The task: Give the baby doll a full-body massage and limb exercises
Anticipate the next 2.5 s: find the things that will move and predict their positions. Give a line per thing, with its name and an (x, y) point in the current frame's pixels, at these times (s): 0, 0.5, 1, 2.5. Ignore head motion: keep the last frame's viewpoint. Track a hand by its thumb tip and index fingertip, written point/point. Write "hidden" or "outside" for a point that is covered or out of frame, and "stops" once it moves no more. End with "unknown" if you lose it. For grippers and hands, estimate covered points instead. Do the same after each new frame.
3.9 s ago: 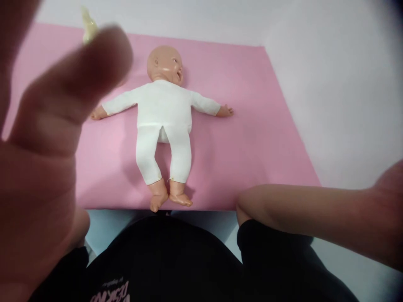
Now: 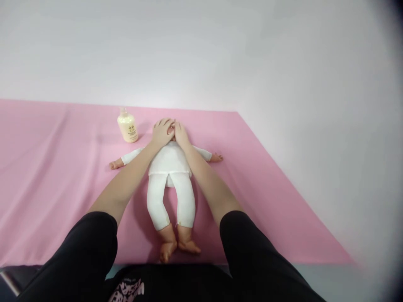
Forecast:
left hand: (173, 130)/(174, 122) (161, 129)/(166, 123) (166, 132)/(163, 122) (156, 128)/(161, 121)
right hand: (175, 118)/(170, 120) (169, 129)/(167, 122) (169, 128)/(171, 121) unknown

